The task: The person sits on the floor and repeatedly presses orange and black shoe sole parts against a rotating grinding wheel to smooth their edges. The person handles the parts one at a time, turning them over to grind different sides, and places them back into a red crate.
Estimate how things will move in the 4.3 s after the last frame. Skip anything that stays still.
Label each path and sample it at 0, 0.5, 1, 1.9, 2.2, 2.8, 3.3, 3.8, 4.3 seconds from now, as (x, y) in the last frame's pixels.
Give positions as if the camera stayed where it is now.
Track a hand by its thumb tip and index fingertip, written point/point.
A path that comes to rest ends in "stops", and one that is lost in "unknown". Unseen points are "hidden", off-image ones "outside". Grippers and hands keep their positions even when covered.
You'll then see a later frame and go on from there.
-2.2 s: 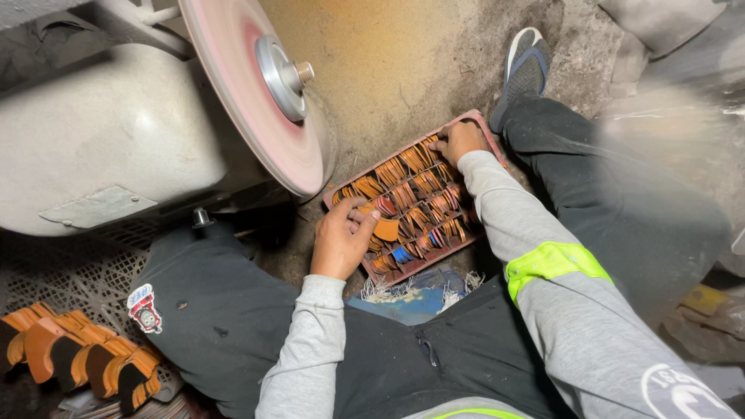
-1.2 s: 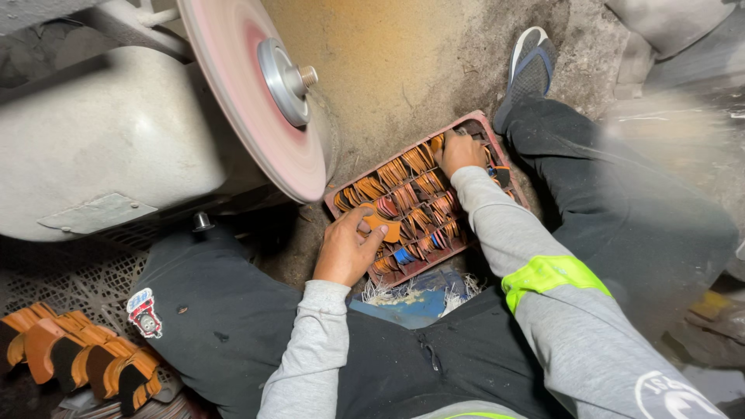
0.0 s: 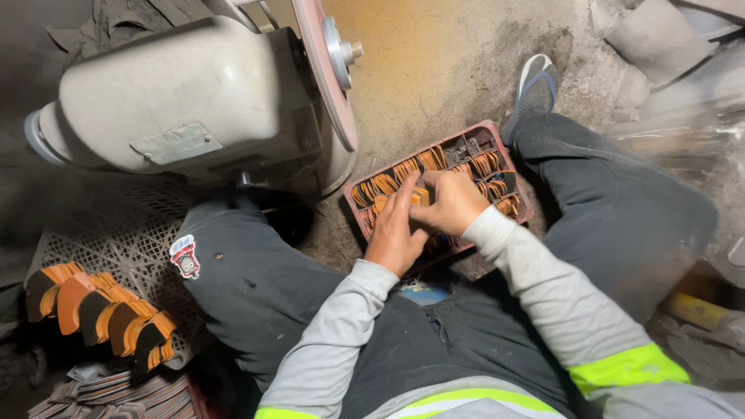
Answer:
stack of orange sole parts: (417, 197) (366, 249) (374, 251) (382, 248) (388, 233) (383, 217) (382, 216) (382, 216) (401, 229)
left hand: (424, 227)/(412, 170) (350, 238)/(352, 219) (354, 227)/(368, 214) (373, 229)/(378, 210) (377, 222)/(365, 187) (365, 207)/(363, 194) (366, 209)/(362, 195) (367, 211)/(362, 197) (383, 236)/(360, 201)
right hand: (412, 207)/(426, 193) (368, 274)/(380, 249) (377, 281)/(377, 255) (385, 278)/(376, 236) (390, 260)/(408, 238) (410, 229)/(402, 219) (402, 229)/(398, 223) (401, 237)/(396, 219) (396, 201)/(397, 170)

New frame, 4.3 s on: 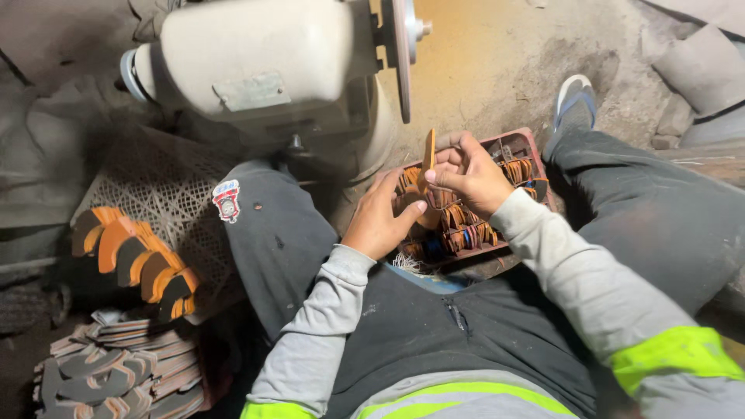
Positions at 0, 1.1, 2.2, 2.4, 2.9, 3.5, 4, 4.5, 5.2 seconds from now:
orange curved sole part: (428, 158) (421, 144) (422, 138) (428, 128) (415, 101) (418, 110) (420, 135) (441, 150) (413, 109)
left hand: (419, 206)/(399, 172) (433, 177)/(427, 152) (435, 173)/(433, 155) (436, 166)/(434, 148) (422, 139)/(425, 132) (426, 148)/(425, 136) (436, 172)/(434, 158) (437, 166)/(424, 136) (418, 145)/(424, 144)
right hand: (434, 176)/(437, 148) (447, 162)/(422, 126) (447, 151)/(421, 117) (452, 148)/(433, 110) (436, 130)/(417, 87) (442, 137)/(423, 93) (450, 164)/(420, 123) (451, 151)/(450, 129) (446, 135)/(420, 103)

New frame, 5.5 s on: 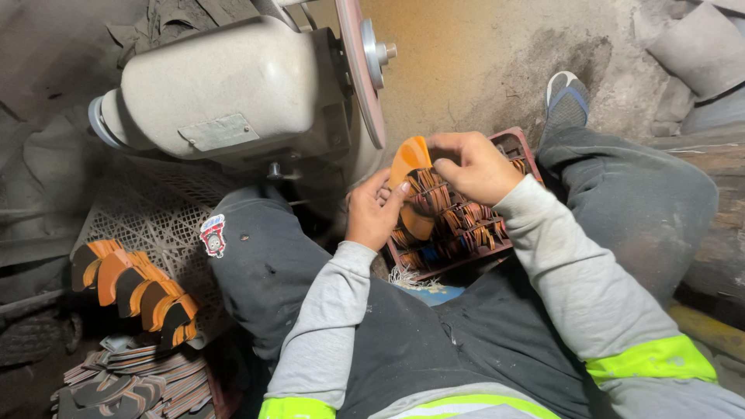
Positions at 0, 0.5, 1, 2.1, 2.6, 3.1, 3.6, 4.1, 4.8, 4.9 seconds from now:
orange curved sole part: (409, 159) (388, 133) (403, 156) (392, 127) (401, 171) (388, 127) (398, 178) (394, 146) (419, 169) (425, 155)
left hand: (406, 187)/(403, 173) (394, 168)/(401, 154) (408, 185)/(413, 176) (398, 160)/(403, 155) (406, 200)/(412, 197) (394, 163)/(406, 159) (389, 201)/(376, 185) (404, 174)/(406, 158) (393, 189)/(381, 159) (409, 196)/(398, 165)
right hand: (440, 165)/(415, 149) (411, 153)/(386, 121) (423, 175)/(407, 158) (413, 150)/(393, 120) (428, 189)/(404, 173) (408, 154)/(391, 122) (441, 189)/(414, 175) (418, 164)/(392, 129) (431, 177)/(432, 171) (429, 165)/(444, 157)

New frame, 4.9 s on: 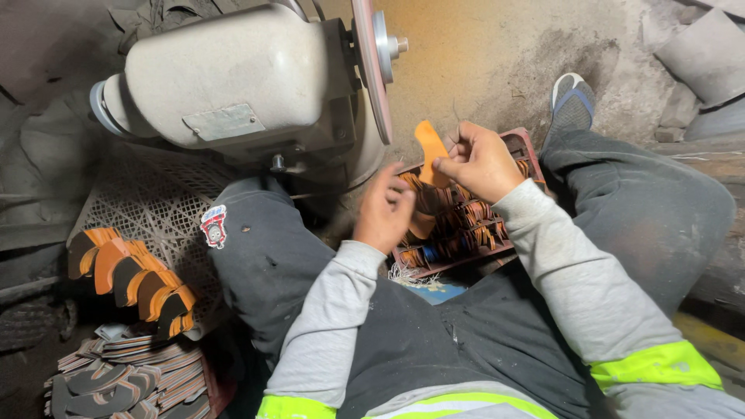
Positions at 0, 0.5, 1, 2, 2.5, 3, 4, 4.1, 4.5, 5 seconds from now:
stack of orange sole parts: (421, 221) (421, 221) (421, 221) (412, 217) (403, 211) hidden hidden hidden hidden hidden
orange curved sole part: (431, 151) (411, 147) (393, 125) hidden hidden (459, 209) stops
orange curved sole part: hidden hidden hidden hidden (403, 204) (414, 160) (407, 147) (404, 139) (389, 123) (403, 141)
left hand: (412, 193)/(402, 161) (422, 184)/(407, 158) (402, 162)/(406, 148) (410, 204)/(400, 194) (408, 207)/(397, 188) (420, 193)/(426, 185) (406, 184)/(398, 162) (409, 176)/(409, 157) (398, 162)/(405, 148) (412, 178)/(415, 171)
right hand: (434, 162)/(450, 155) (421, 156)/(414, 139) (411, 145)/(395, 108) (423, 214)/(430, 197) (413, 224)/(408, 203) (428, 158)/(436, 119) (419, 149)/(414, 133) (412, 145)/(407, 126) (411, 143)/(389, 105) (422, 164)/(404, 122)

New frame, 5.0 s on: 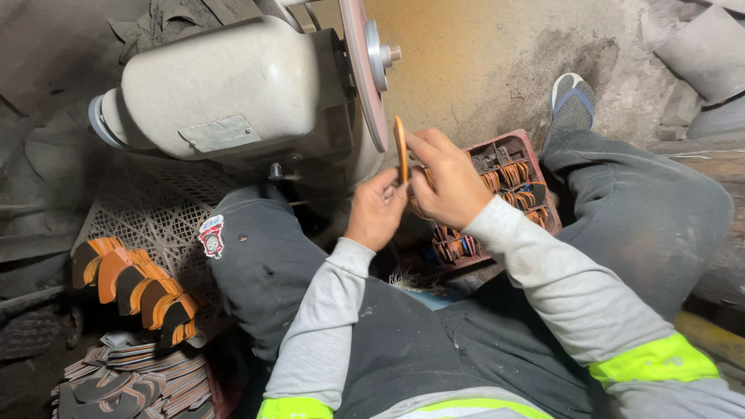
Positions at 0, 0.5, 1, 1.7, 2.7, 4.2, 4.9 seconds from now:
orange curved sole part: (400, 149) (393, 167) (386, 126) (420, 185) (389, 136) (384, 135) (417, 150)
left hand: (411, 186)/(414, 178) (408, 200)/(412, 191) (394, 159)/(402, 150) (422, 209)/(400, 209) (394, 169)/(410, 160) (394, 165)/(405, 155) (433, 198)/(408, 167)
right hand: (420, 172)/(401, 131) (419, 186)/(392, 147) (409, 144)/(386, 100) (431, 184)/(424, 162) (414, 157)/(390, 124) (410, 159)/(389, 122) (429, 164)/(439, 154)

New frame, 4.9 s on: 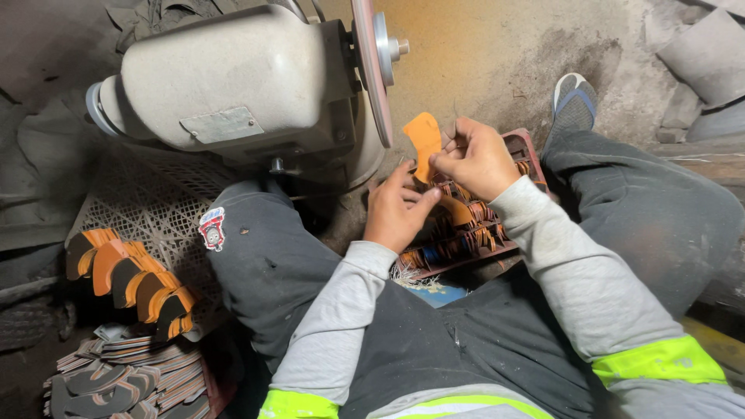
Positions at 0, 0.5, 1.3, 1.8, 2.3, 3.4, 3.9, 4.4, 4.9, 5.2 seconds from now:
orange curved sole part: (424, 143) (395, 129) (419, 166) (404, 141) (397, 126) (446, 199) (451, 205) hidden hidden hidden
black and orange sole part: hidden hidden hidden hidden hidden (414, 217) (407, 203) (419, 161) (390, 126) (392, 133)
left hand: (437, 193)/(411, 162) (406, 168)/(416, 153) (404, 198)/(402, 171) (415, 177)/(421, 159) (402, 170)/(412, 150) (408, 203)/(398, 188) (406, 207)/(398, 195) (421, 204)/(407, 171) (402, 165)/(401, 152) (406, 173)/(405, 154)
right hand: (433, 160)/(443, 150) (417, 152)/(398, 114) (452, 177)/(431, 163) (427, 163)/(405, 127) (418, 153)/(400, 114) (461, 211)/(460, 187) (420, 243)/(416, 209) (419, 192)/(424, 154) (407, 154)/(396, 111) (412, 161)/(395, 122)

